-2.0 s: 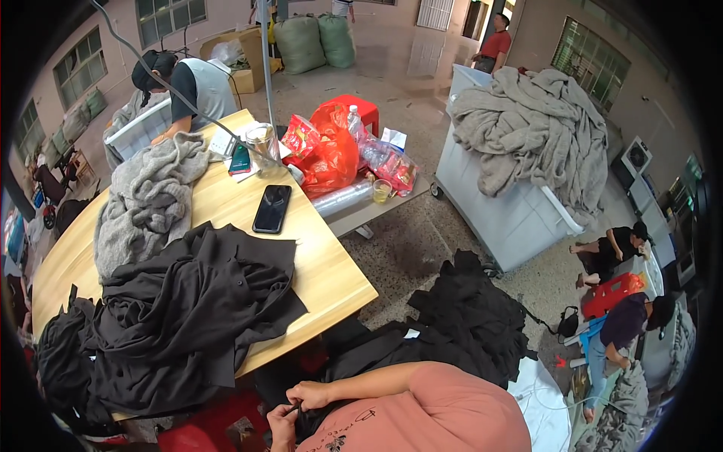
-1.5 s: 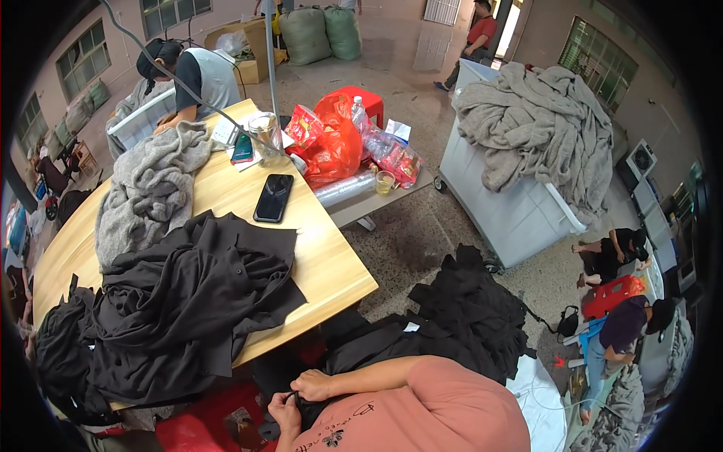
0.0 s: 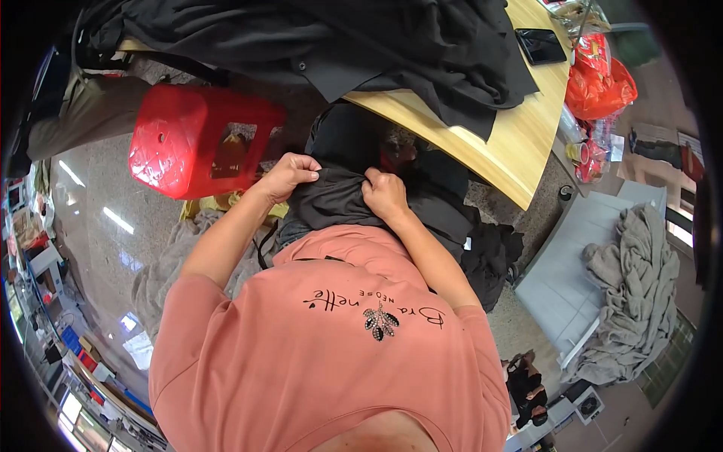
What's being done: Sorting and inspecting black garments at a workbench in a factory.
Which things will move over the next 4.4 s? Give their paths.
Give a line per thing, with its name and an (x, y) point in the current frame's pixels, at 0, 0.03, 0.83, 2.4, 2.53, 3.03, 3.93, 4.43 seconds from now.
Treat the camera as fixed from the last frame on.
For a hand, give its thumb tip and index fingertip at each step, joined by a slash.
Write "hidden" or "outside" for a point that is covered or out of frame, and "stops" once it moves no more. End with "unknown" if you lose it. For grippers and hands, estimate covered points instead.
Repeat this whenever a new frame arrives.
black garment with white label: (345, 203) (344, 205) (412, 210) (420, 213) (421, 209) (421, 211) (428, 213) (494, 295)
left hand: (317, 177)/(320, 176) (317, 177)/(320, 177) (324, 169)/(321, 173) (330, 182)/(330, 181) (330, 182)/(330, 183) (331, 174)/(330, 173) (332, 175)/(326, 168) (507, 371)/(503, 355)
right hand: (367, 182)/(368, 180) (366, 183)/(368, 180) (321, 214)/(322, 208) (337, 185)/(335, 177) (337, 185)/(337, 175) (341, 182)/(343, 178) (348, 182)/(355, 181) (488, 251)/(492, 255)

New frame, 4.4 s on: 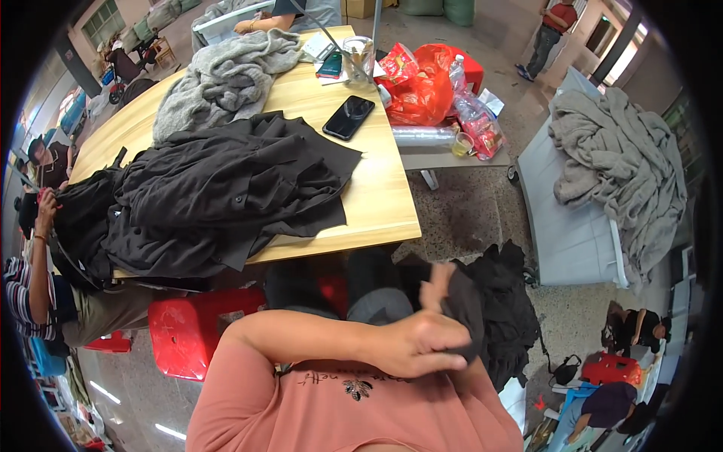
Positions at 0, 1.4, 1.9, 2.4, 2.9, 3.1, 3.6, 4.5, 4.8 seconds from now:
bundle of black garments: (226, 194) (267, 236) (326, 268) (546, 216) (334, 322) (315, 331) (316, 326) (348, 271) (348, 271)
left hand: (457, 361)/(444, 352) (232, 211)/(214, 203) (298, 279)/(281, 276) (502, 298)/(490, 254) (279, 383)/(276, 374) (262, 341)/(255, 334) (300, 350)/(295, 343) (286, 350)/(277, 347) (262, 359)/(255, 355)
right hand: (431, 287)/(440, 286) (289, 279)/(278, 277) (345, 279)/(338, 278) (531, 198)/(514, 186) (294, 332)/(296, 308) (304, 331)/(288, 300) (315, 293)/(315, 285) (342, 307)/(325, 275) (355, 310)/(334, 288)

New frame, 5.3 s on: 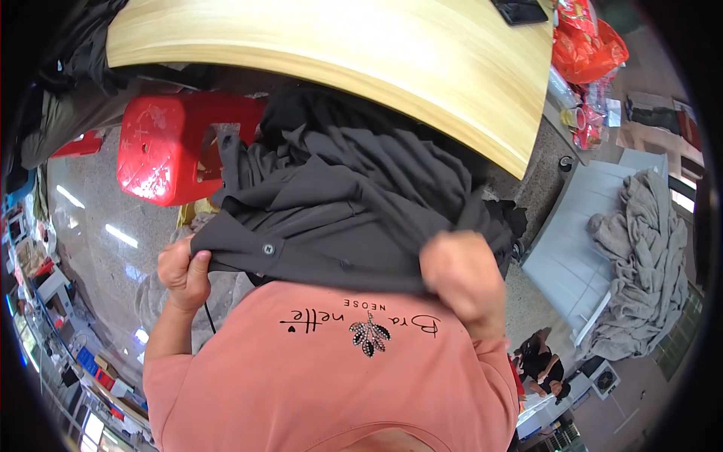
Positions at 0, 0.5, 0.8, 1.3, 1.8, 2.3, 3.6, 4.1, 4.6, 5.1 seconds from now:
black buttoned garment: (333, 232) (336, 218) (349, 222) (389, 234) (402, 210) (406, 206) (410, 207) (405, 195) (396, 214) (414, 216)
left hand: (211, 248)/(210, 248) (242, 252)/(227, 260) (244, 265)/(233, 253) (413, 223)/(417, 217) (417, 211)/(423, 205) (409, 217)/(418, 212) (408, 192)/(413, 194) (402, 183)/(408, 181) (390, 190)/(396, 188) (408, 187)/(419, 186)
right hand: (429, 265)/(433, 263) (424, 220)/(440, 208) (431, 269)/(449, 238) (424, 271)/(425, 258) (424, 239)/(423, 234) (421, 235)/(419, 225) (420, 214)/(422, 208) (418, 205)/(422, 195) (412, 206)/(414, 190) (428, 206)/(436, 200)

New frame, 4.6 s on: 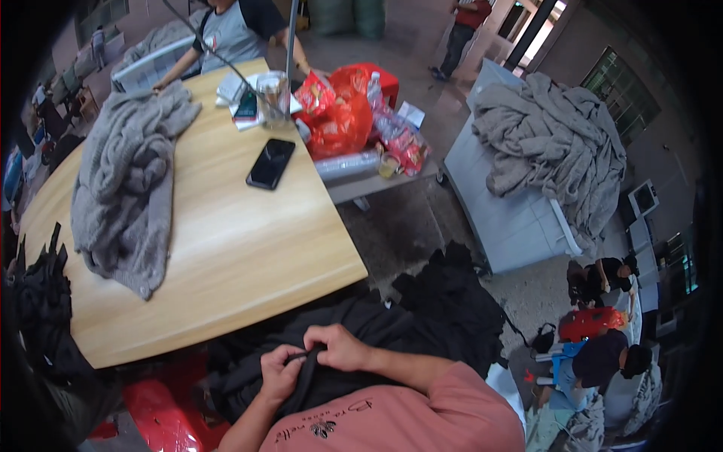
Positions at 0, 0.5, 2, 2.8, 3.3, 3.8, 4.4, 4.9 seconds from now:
black buttoned garment: (316, 367) (320, 362) (308, 368) (315, 366) (300, 367) (302, 373) (307, 374) (310, 376)
left hand: (302, 357)/(304, 353) (302, 350)/(303, 346) (292, 359)/(287, 358) (288, 369)/(286, 364) (291, 360)/(291, 356) (295, 355)/(299, 354) stops
right hand: (320, 355)/(311, 347) (326, 348)/(324, 342) (344, 340)/(334, 333) (303, 366)/(300, 362) (300, 370)/(293, 366) (307, 362)/(299, 362) (310, 357)/(299, 351) (312, 358)/(306, 352)

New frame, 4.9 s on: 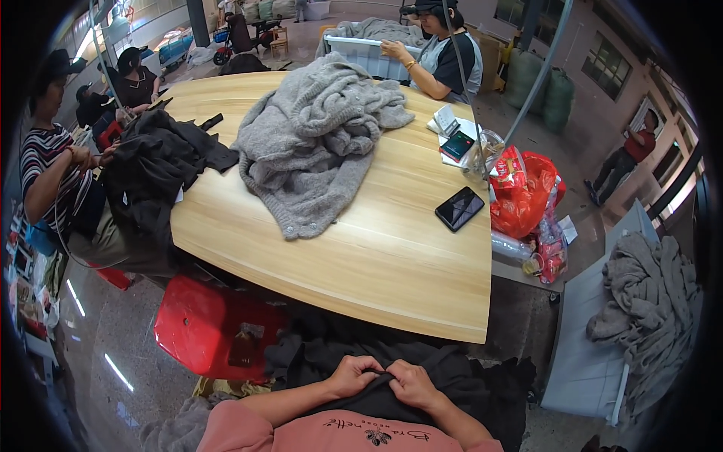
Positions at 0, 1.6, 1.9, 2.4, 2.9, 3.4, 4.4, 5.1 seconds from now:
black buttoned garment: (375, 395) (358, 385) (352, 392) (342, 391) (342, 388) (350, 390) (364, 389) (412, 382)
left hand: (376, 374)/(381, 371) (345, 359)/(340, 359) (349, 357)/(347, 360) (361, 368)/(360, 368) (358, 365)/(358, 365) (356, 367)/(358, 366) (356, 354)/(357, 353) (353, 352)/(356, 343)
right hand: (390, 383)/(388, 375) (399, 367)/(398, 360) (364, 376)/(357, 370) (361, 378)/(351, 373) (367, 371)/(357, 367) (367, 370)/(358, 364) (373, 366)/(368, 352) (370, 392)/(374, 390)

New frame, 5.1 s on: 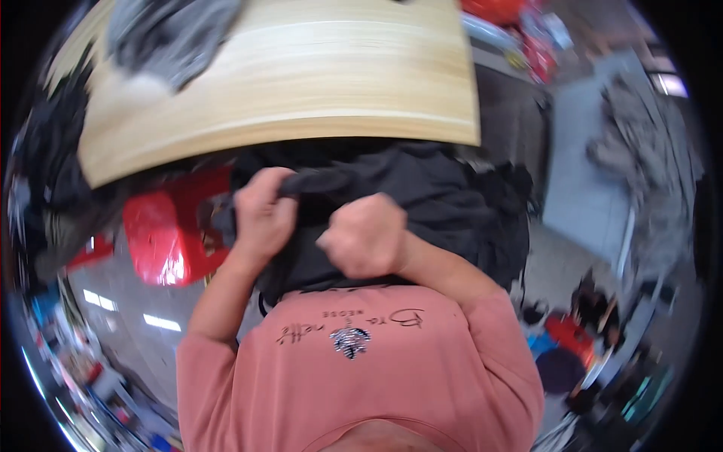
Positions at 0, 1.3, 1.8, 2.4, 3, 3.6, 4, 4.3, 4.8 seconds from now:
black buttoned garment: (384, 215) (483, 238) hidden hidden hidden hidden hidden hidden hidden
black buttoned garment: hidden hidden (334, 234) (322, 221) (315, 227) (348, 236) (380, 219) (385, 196) (390, 191)
left hand: (292, 191)/(292, 177) (376, 214)/(381, 202) (252, 165)/(243, 156) (278, 298)/(275, 291) (286, 252)/(284, 233) (322, 275)/(305, 266) (383, 215)/(400, 207) (340, 213)/(353, 208) (339, 191)/(339, 192)
right hand: (330, 243)/(334, 240) (464, 277)/(472, 276) (422, 184)/(421, 178) (412, 199)/(396, 175) (387, 253)/(385, 244) (383, 249)/(380, 237) (375, 256)/(375, 247) (343, 246)/(355, 238) (357, 222)/(362, 215)

